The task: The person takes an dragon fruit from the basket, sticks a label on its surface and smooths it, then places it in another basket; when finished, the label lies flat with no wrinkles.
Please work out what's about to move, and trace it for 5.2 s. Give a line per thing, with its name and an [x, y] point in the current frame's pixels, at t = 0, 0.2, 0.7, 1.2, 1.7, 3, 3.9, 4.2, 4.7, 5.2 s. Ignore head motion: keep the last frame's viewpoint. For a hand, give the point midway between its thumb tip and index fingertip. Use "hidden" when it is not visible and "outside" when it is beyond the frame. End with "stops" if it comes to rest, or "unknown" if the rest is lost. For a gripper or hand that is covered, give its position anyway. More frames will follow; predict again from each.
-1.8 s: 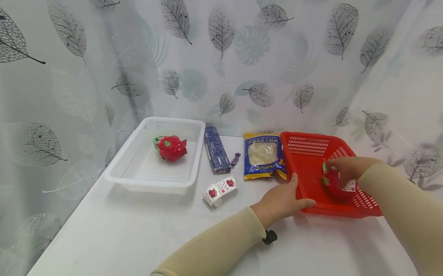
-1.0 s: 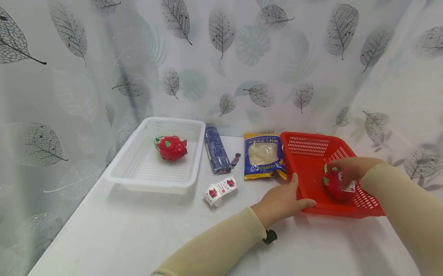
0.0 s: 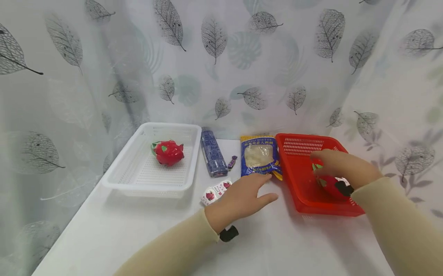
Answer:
red dragon fruit with green tips: [168, 153] [168, 153] [168, 153] [168, 153] [168, 153] [163, 153] [167, 167] [167, 173] stops
left hand: [276, 185] [259, 183] [197, 165] [148, 166] [146, 171] [143, 172] unknown
right hand: [312, 169] [303, 167] [275, 171] [245, 176] [219, 176] [168, 155] [169, 170] [161, 177] [163, 180] [164, 175]

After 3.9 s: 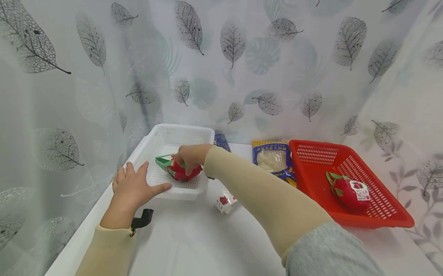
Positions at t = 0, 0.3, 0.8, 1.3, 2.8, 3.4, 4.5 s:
red dragon fruit with green tips: [183, 169] [183, 175] [183, 175] [182, 173] [268, 184] [272, 205] [265, 209]
right hand: [184, 172] [176, 179] [178, 182] [180, 177] [268, 187] [270, 205] [260, 204]

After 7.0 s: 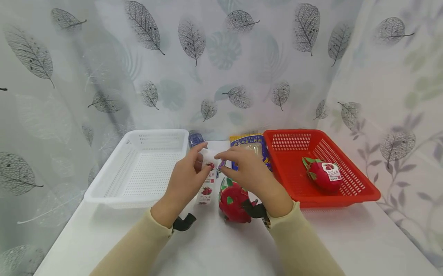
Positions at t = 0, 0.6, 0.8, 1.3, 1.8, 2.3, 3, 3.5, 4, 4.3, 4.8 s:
white strip of fruit labels: [208, 180] [213, 187] [213, 188] [212, 190] [210, 186] [205, 181] [200, 181] [211, 192] [204, 195] [204, 192] [198, 209]
white sticker with dragon fruit picture: hidden hidden hidden hidden [215, 170] [211, 171] [214, 172] [218, 167] [220, 159] stops
left hand: [211, 156] [217, 161] [217, 162] [213, 159] [206, 155] [193, 146] [201, 149] [214, 160] [213, 163] [209, 164] [219, 179]
right hand: [220, 163] [216, 162] [214, 163] [217, 165] [220, 163] [221, 163] [221, 160] [221, 160] [230, 152] stops

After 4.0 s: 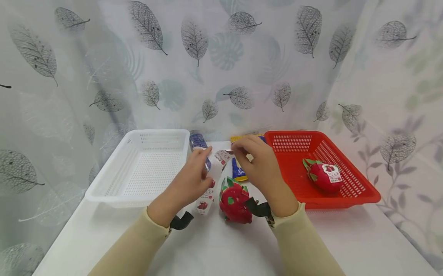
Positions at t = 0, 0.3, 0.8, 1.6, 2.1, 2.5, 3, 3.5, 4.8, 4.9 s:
white strip of fruit labels: [206, 195] [205, 192] [198, 209] [185, 197] stops
white sticker with dragon fruit picture: [221, 159] [223, 160] [222, 161] [224, 158] [226, 158] [239, 168] [243, 189] [241, 195] stops
left hand: [214, 163] [211, 164] [220, 179] [238, 202] [235, 200] stops
right hand: [232, 152] [232, 152] [232, 153] [233, 153] [234, 152] [240, 165] [245, 186] [242, 192] [238, 194] [238, 194]

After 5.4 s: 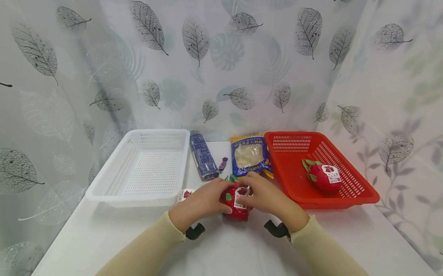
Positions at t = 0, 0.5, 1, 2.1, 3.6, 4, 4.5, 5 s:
left hand: [235, 199] [235, 199] [236, 200] [236, 200] [234, 195] [234, 194] [233, 167] [228, 159]
right hand: [239, 195] [239, 196] [239, 192] [238, 190] [237, 183] [237, 182] [238, 153] [233, 155]

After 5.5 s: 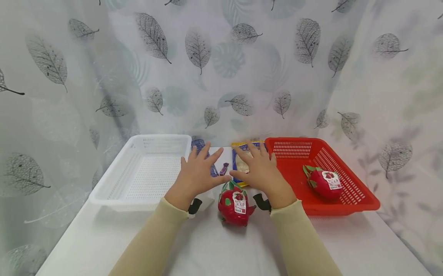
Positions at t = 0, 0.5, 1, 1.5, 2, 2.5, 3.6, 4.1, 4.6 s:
red dragon fruit with green tips: [235, 206] [235, 206] [235, 206] [235, 206] [236, 206] [237, 206] [232, 208] [254, 171] [291, 154]
left hand: [228, 163] [224, 163] [223, 163] [230, 170] [244, 193] [239, 200] [219, 175] [220, 164] [263, 189]

